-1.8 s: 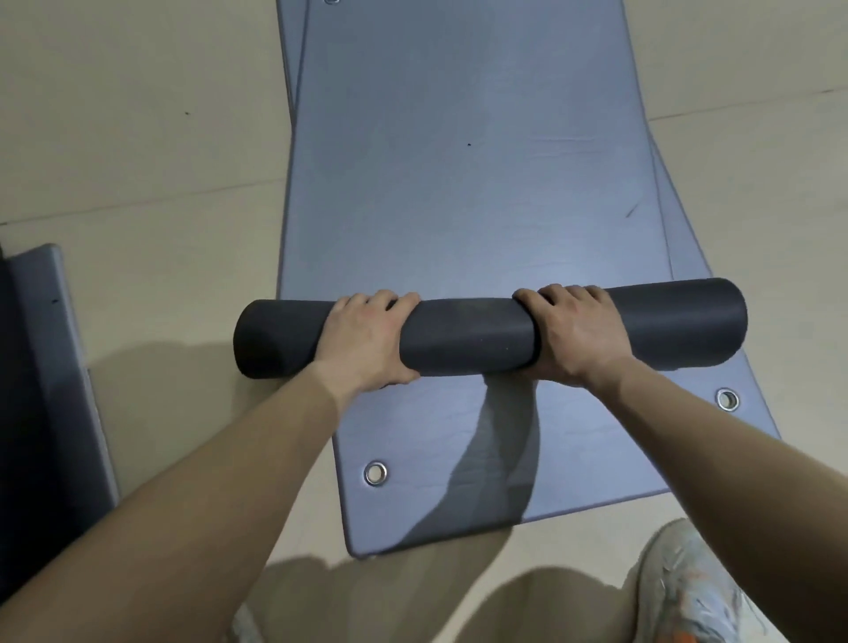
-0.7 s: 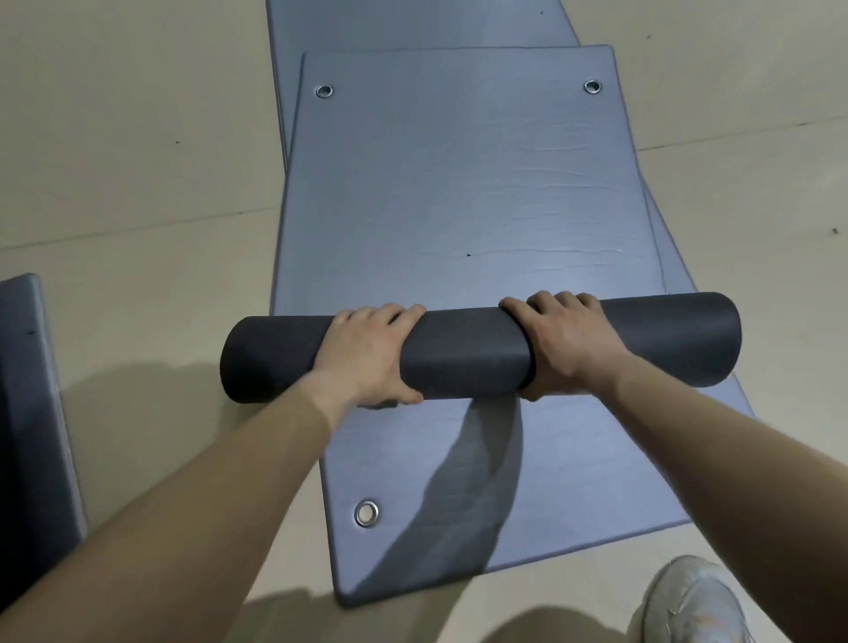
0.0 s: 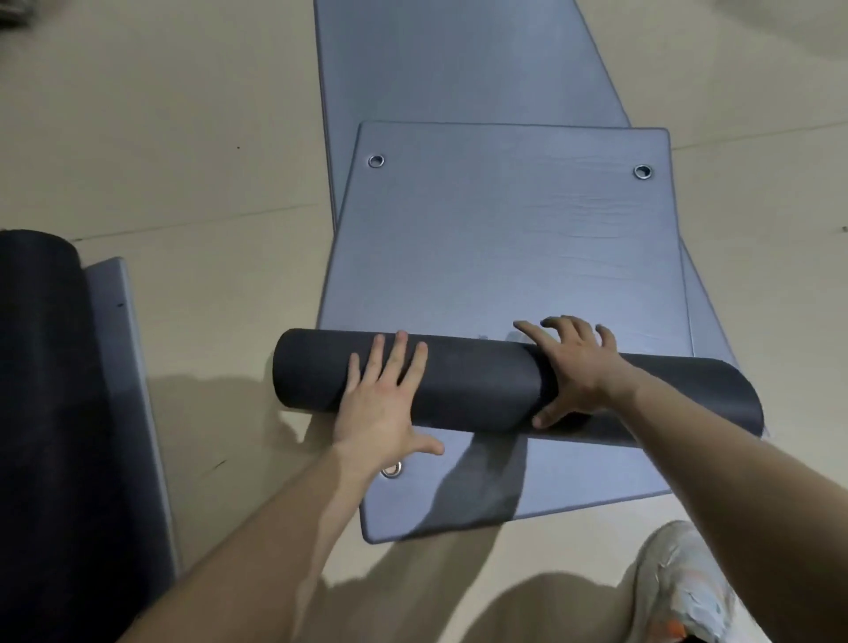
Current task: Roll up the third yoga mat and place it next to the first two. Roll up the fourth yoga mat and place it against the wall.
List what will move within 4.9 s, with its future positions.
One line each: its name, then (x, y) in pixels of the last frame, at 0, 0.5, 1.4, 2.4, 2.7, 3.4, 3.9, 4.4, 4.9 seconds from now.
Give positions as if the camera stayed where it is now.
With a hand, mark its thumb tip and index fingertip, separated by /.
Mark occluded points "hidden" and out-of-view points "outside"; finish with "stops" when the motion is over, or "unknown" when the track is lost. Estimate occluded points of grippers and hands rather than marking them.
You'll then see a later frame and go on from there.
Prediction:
black and blue-grey yoga mat: (497, 365) (506, 309) (505, 315) (506, 349) (508, 305) (349, 361) (207, 367) (170, 396) (148, 373)
left hand: (445, 443)/(419, 343) (438, 358)/(432, 277) (454, 344)/(438, 261) (452, 403)/(428, 300) (456, 310)/(429, 249) (295, 316)/(227, 327) (153, 338)/(104, 336) (129, 364)/(103, 343) (478, 494)/(476, 427)
right hand: (525, 420)/(524, 313) (558, 363)/(551, 278) (538, 394)/(527, 295) (502, 385)/(542, 298) (532, 352)/(528, 259) (327, 396)/(345, 308) (150, 406)/(192, 319) (167, 416)/(185, 372) (550, 485)/(545, 423)

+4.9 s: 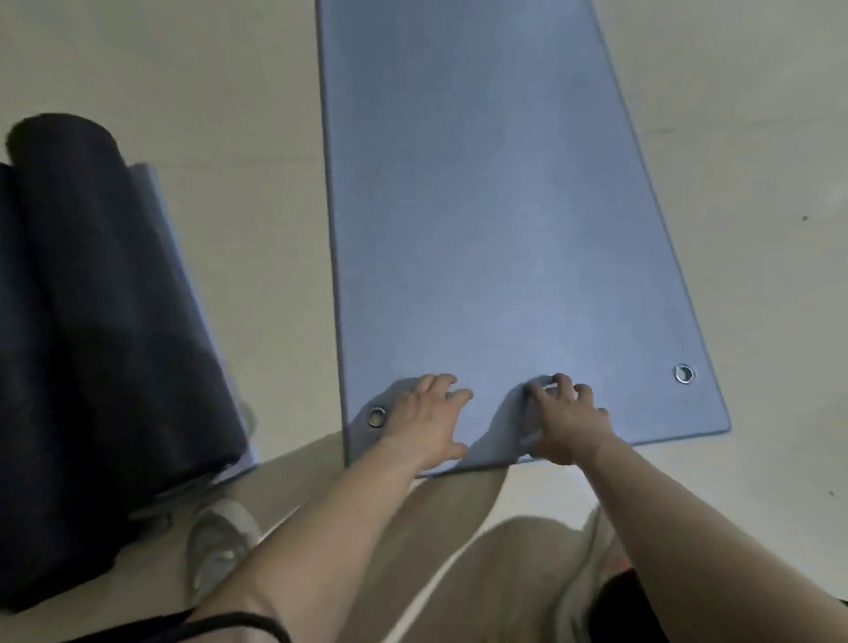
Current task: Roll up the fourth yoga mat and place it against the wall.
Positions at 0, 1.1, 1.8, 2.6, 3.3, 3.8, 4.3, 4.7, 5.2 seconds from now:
black and blue-grey yoga mat with gym logo: (490, 186) (512, 186) (497, 222) (486, 216) (484, 232) (478, 223) (471, 244) (467, 233) (465, 225)
left hand: (467, 446)/(467, 386) (458, 355)/(475, 332) (466, 360)/(449, 347) (459, 366)/(434, 306) (440, 359)/(424, 326) (433, 369)/(423, 288) (411, 390)/(425, 346) (437, 370)/(400, 293) (410, 323)/(408, 247)
right hand: (533, 442)/(531, 386) (592, 302)/(595, 300) (548, 357)/(571, 351) (502, 354)/(517, 296) (521, 385)/(513, 348) (527, 349)/(526, 277) (507, 395)/(508, 322) (494, 354)/(499, 302) (506, 314)/(508, 251)

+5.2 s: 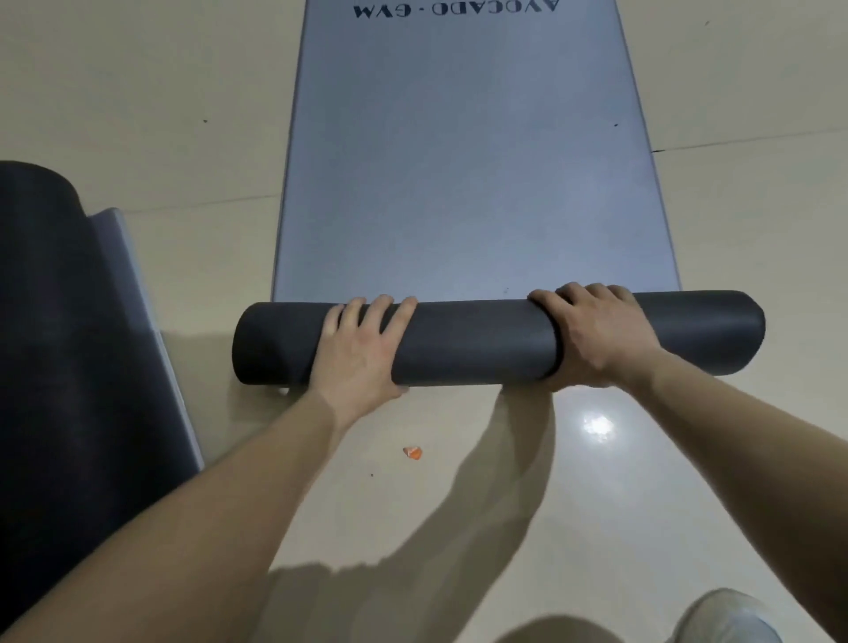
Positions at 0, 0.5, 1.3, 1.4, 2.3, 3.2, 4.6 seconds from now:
black and blue-grey yoga mat with gym logo: (477, 272) (489, 374) (493, 416) (496, 439) (497, 336) (496, 354) (495, 346)
left hand: (413, 393)/(407, 302) (415, 447)/(426, 367) (419, 514)/(423, 412) (422, 529)/(428, 432) (427, 413)/(407, 303) (430, 421)/(406, 306) (434, 401)/(417, 284)
right hand: (534, 383)/(532, 299) (546, 490)/(549, 381) (553, 501)/(529, 393) (556, 539)/(542, 409) (514, 402)/(509, 311) (530, 448)/(537, 322) (522, 410)/(524, 295)

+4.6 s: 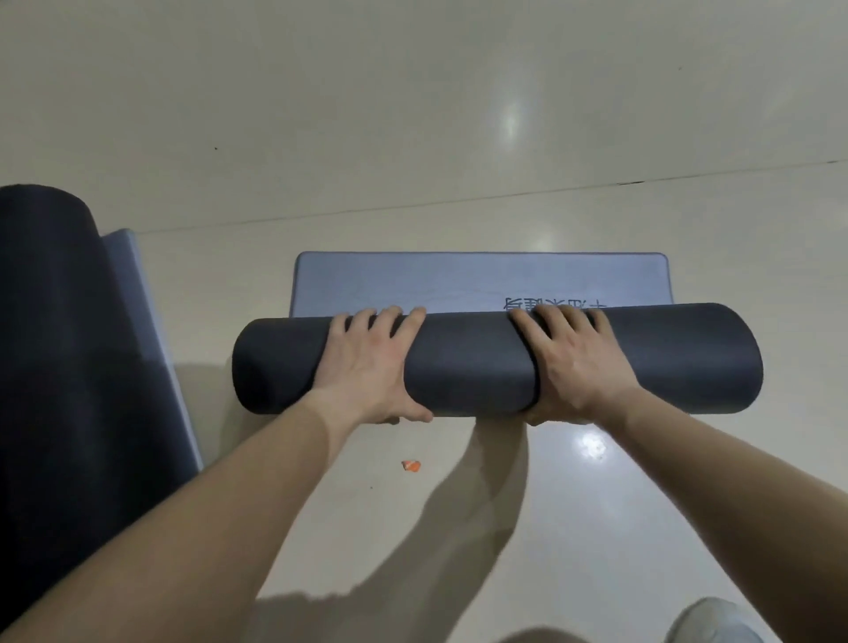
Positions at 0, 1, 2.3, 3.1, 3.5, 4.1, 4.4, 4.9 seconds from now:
black and blue-grey yoga mat with gym logo: (490, 361) (509, 384) (504, 384) (499, 385) (494, 374) (501, 322) (559, 280) hidden
left hand: (433, 412)/(417, 303) (434, 416)/(428, 312) (349, 361)/(226, 342) (491, 414)/(417, 391) (482, 379)/(403, 360) (497, 327)/(485, 348) (570, 289)/(533, 320) unknown
right hand: (516, 421)/(517, 314) (513, 443)/(539, 342) (643, 389)/(761, 359) (555, 308)/(608, 300) (494, 363)/(534, 354) (513, 301)/(526, 295) (582, 256)/(577, 259) unknown

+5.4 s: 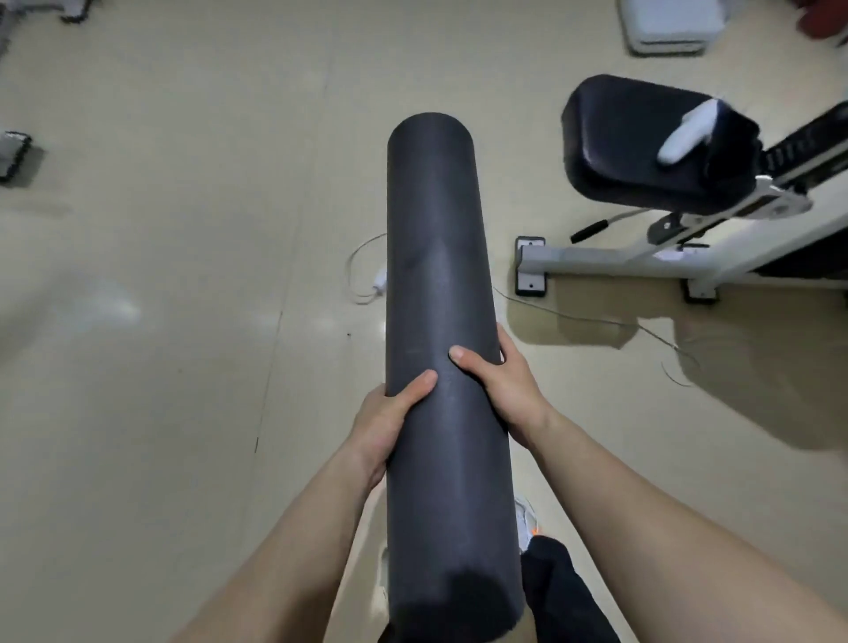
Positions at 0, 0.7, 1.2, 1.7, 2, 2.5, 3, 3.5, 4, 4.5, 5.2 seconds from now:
black and blue-grey yoga mat with gym logo: (447, 371) (637, 488) outside outside outside outside outside outside outside outside outside
left hand: (439, 375)/(437, 380) (649, 507)/(621, 495) outside/(839, 565) outside outside outside outside outside outside outside outside
right hand: (450, 355)/(464, 322) (666, 490)/(693, 457) outside outside outside outside outside outside outside/(832, 552) outside outside

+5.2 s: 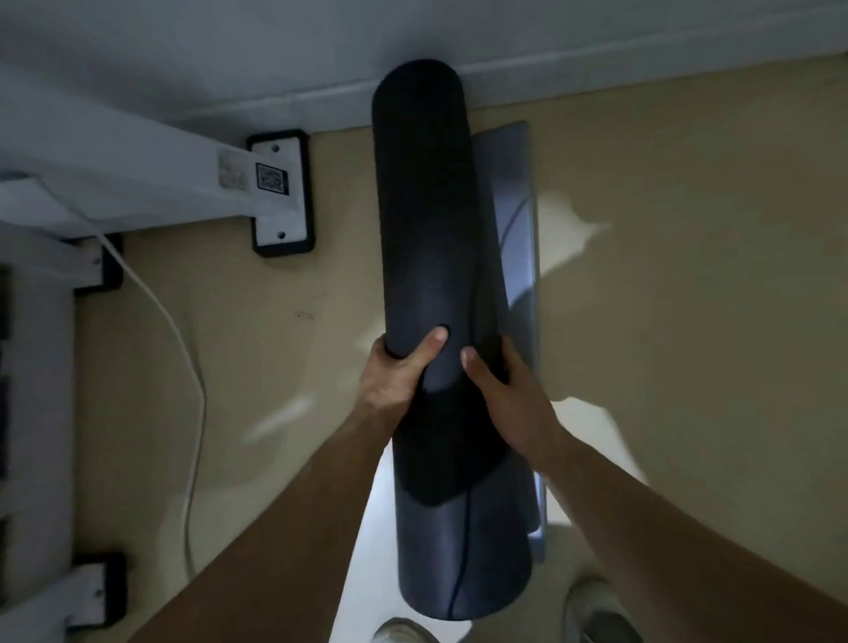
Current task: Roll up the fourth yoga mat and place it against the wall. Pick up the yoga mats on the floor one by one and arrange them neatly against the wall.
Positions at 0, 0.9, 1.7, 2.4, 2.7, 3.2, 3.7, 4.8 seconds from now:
black and blue-grey yoga mat with gym logo: (448, 338) (366, 329) (324, 330) (318, 354) (318, 354) hidden hidden hidden
left hand: (453, 329)/(429, 334) (334, 338)/(304, 335) (332, 419)/(288, 388) unknown
right hand: (461, 341)/(491, 325) (389, 339)/(399, 327) (389, 371)/(438, 335) unknown

